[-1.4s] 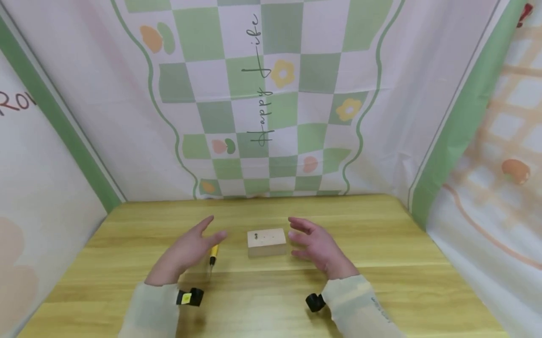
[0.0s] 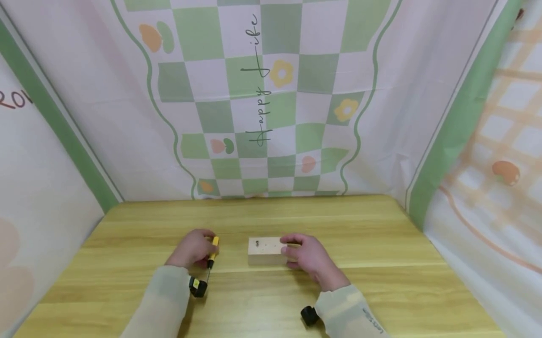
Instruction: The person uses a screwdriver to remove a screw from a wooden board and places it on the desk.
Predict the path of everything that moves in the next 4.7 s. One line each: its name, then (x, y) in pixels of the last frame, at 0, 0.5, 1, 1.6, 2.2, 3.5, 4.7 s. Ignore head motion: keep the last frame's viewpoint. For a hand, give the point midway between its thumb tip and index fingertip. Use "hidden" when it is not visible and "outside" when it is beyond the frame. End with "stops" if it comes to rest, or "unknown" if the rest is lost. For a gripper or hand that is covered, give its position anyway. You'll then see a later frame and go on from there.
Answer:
yellow-handled screwdriver: (213, 255) (210, 254) (204, 229) (208, 206) (239, 218) (250, 223) (254, 223)
left hand: (228, 243) (224, 240) (206, 219) (205, 197) (243, 208) (259, 211) (267, 208)

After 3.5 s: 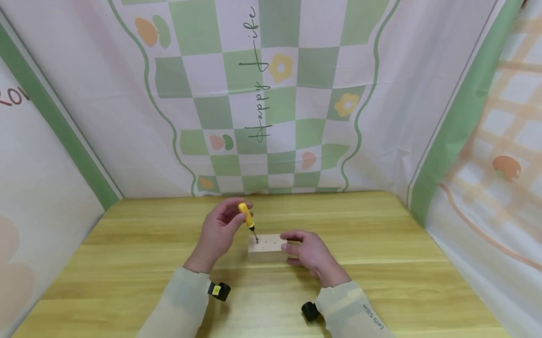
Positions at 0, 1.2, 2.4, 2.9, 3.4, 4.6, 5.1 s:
left hand: (259, 207) (266, 204) (273, 204) (270, 211) (270, 208) (267, 206) (269, 213)

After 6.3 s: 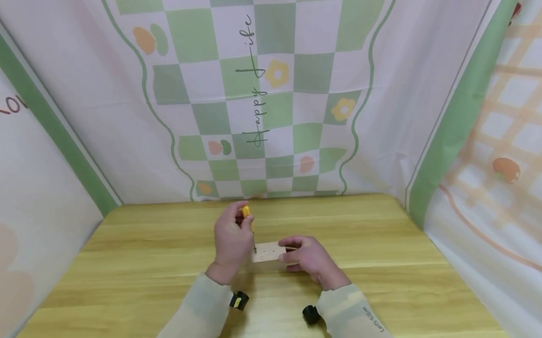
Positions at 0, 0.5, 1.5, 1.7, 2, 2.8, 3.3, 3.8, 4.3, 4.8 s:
left hand: (262, 210) (277, 216) (266, 211) (267, 211) (271, 215) (267, 211) (273, 217) (268, 213) stops

